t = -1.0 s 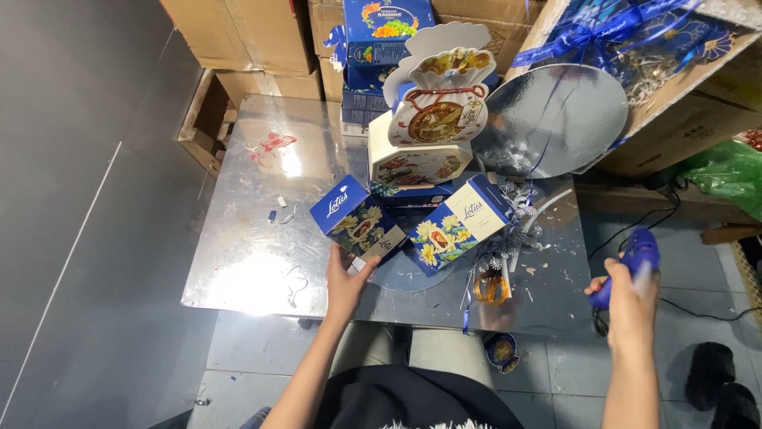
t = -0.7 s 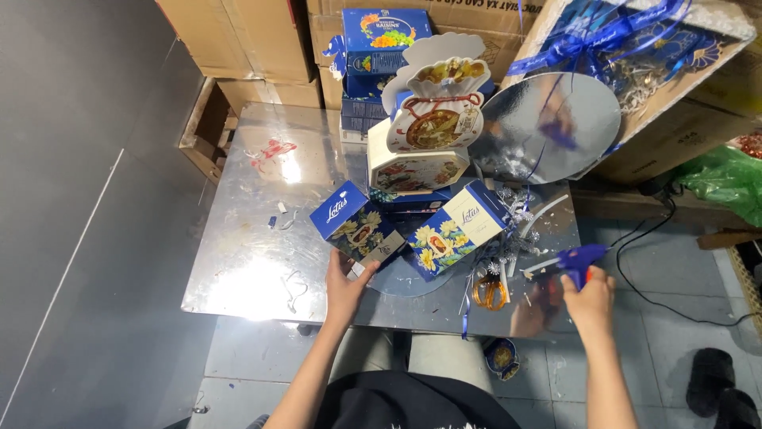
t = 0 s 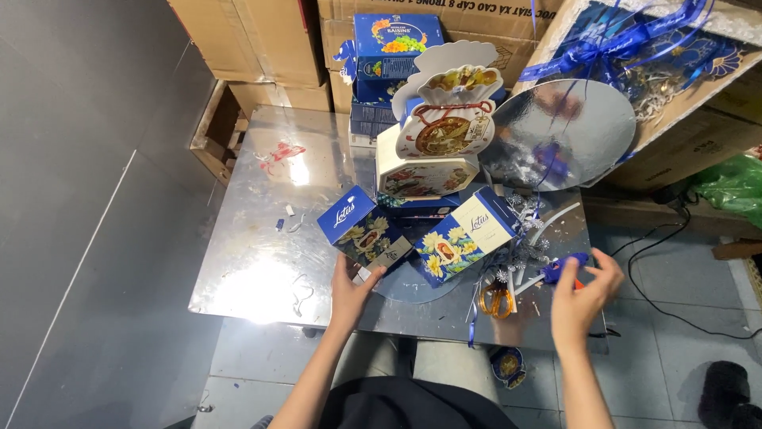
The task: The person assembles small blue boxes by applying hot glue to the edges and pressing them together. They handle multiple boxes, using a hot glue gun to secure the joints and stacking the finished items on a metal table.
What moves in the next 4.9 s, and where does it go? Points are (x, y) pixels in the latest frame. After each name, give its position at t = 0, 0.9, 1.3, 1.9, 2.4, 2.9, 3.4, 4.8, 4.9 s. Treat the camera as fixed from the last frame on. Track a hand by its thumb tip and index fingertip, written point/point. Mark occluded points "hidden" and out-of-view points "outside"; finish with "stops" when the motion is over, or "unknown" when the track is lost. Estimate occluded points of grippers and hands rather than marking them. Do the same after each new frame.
right hand: (566, 265)/(590, 254) (480, 254)/(494, 244) (483, 254)/(496, 243) (483, 255)/(494, 242) (483, 256)/(494, 244) stops

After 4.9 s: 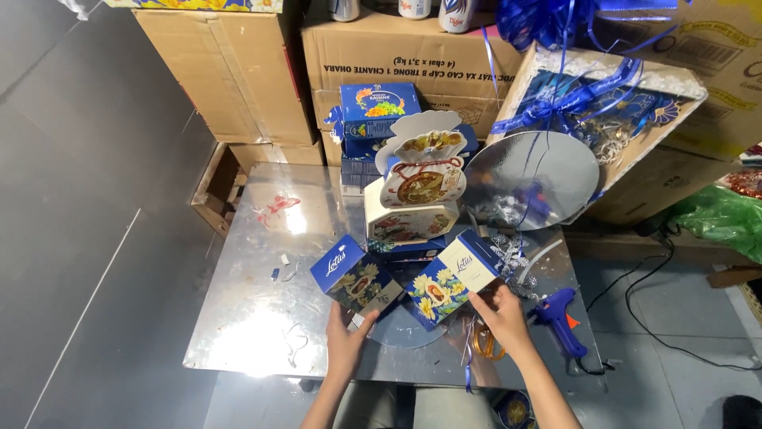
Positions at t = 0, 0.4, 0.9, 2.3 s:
left hand: (376, 312)/(350, 291) (377, 312)/(349, 290) (376, 312)/(349, 291) (330, 349)/(321, 330)
right hand: (470, 298)/(478, 288) (471, 298)/(477, 286) (470, 298)/(477, 286) (555, 345)/(544, 339)

